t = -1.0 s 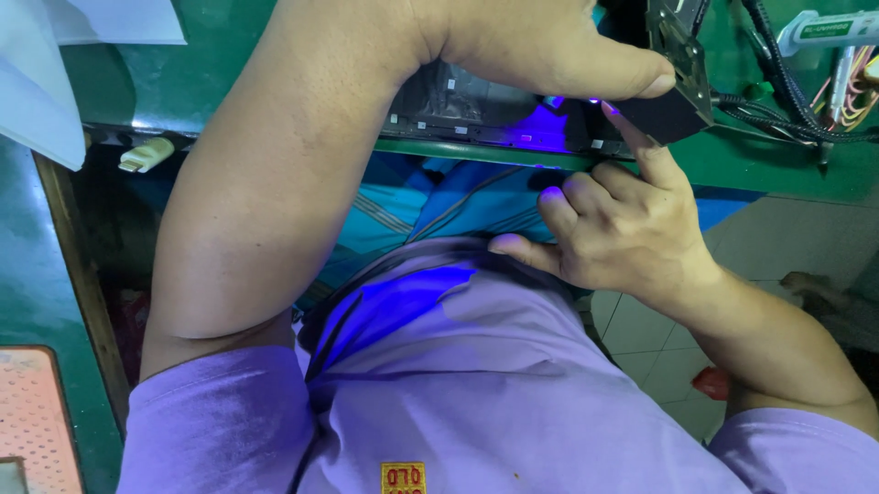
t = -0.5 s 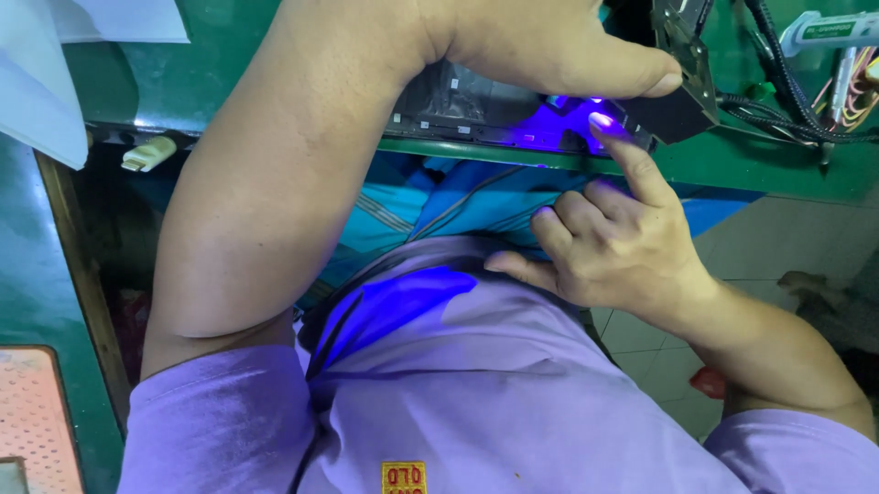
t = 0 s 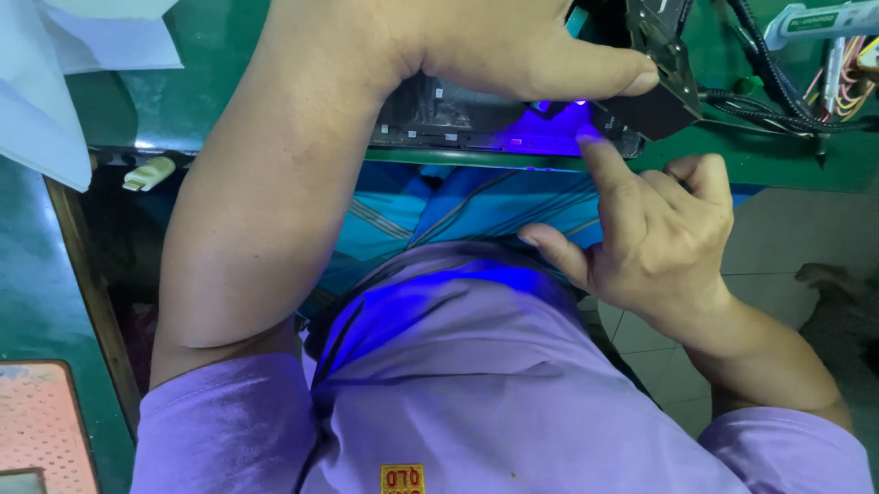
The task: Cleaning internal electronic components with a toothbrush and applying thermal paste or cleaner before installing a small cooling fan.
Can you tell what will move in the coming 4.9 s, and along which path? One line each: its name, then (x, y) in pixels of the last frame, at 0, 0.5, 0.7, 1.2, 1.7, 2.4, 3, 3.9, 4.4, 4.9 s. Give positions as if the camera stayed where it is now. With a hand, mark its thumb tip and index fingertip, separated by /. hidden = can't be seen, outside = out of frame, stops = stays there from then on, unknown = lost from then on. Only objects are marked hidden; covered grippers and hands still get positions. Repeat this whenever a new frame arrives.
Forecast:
small black cooling fan with UV lamp: (657, 71) (635, 77) (629, 79) (636, 59) (622, 58) (626, 93) (746, 42) (726, 19) (692, 27) (686, 25)
metal tweezers with red grip: (758, 129) (758, 129) (758, 129) (758, 129) (764, 126) (832, 181) outside (861, 180) (847, 157) (859, 154)
left hand: (647, 78)/(535, 49) (615, 90)/(500, 43) (608, 94)/(531, 29) (602, 99)/outside (616, 113)/outside (636, 102)/(735, 15) (867, 49)/outside (756, 84)/outside (673, 79)/outside (636, 46)/(649, 10)
right hand: (519, 232)/(597, 135) (512, 236)/(600, 127) (530, 221)/(604, 147) (720, 195)/(731, 202) (774, 136)/(795, 125) (780, 184)/(793, 169) (828, 225)/(829, 215) (778, 199)/(789, 182) (758, 185)/(788, 159) (795, 211)/(842, 159)

